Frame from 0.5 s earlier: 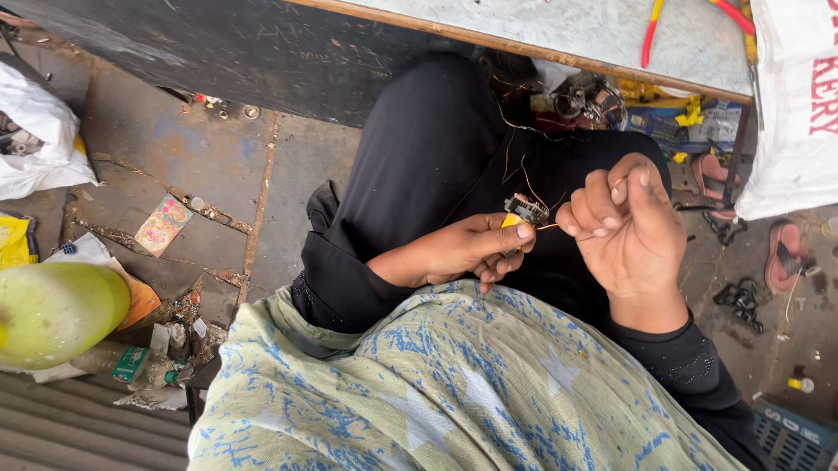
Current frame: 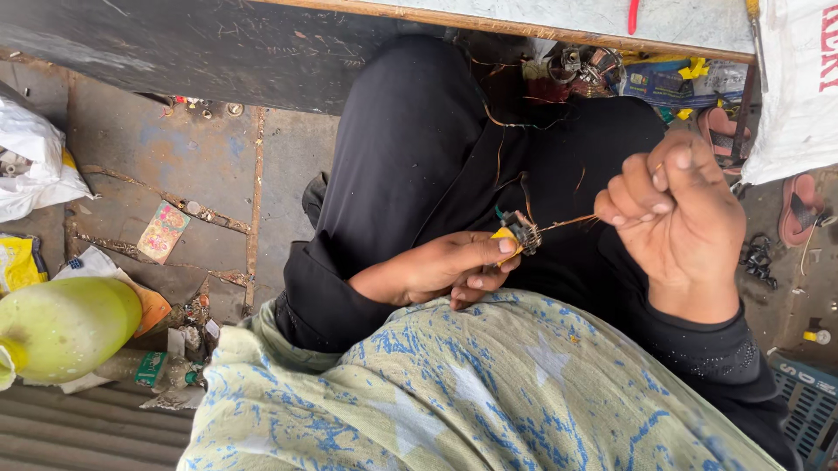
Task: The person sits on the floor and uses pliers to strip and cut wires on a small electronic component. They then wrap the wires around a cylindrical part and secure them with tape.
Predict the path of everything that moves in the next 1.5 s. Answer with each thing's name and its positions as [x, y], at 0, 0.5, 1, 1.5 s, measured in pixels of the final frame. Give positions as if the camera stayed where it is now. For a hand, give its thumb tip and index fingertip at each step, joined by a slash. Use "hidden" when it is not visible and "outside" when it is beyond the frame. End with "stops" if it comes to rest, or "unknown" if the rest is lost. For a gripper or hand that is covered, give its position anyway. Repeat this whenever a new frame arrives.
small transformer with yellow tape: [516, 234] [500, 198] [489, 188] [488, 187]
thin copper wire strand: [570, 221] [566, 160] [514, 108] [548, 127]
left hand: [511, 242]/[502, 271] [491, 201]/[530, 200] [492, 210]/[513, 182] [501, 220]/[508, 190]
right hand: [694, 146]/[671, 189] [639, 176]/[629, 186] [546, 196]/[555, 179] [514, 198]/[521, 186]

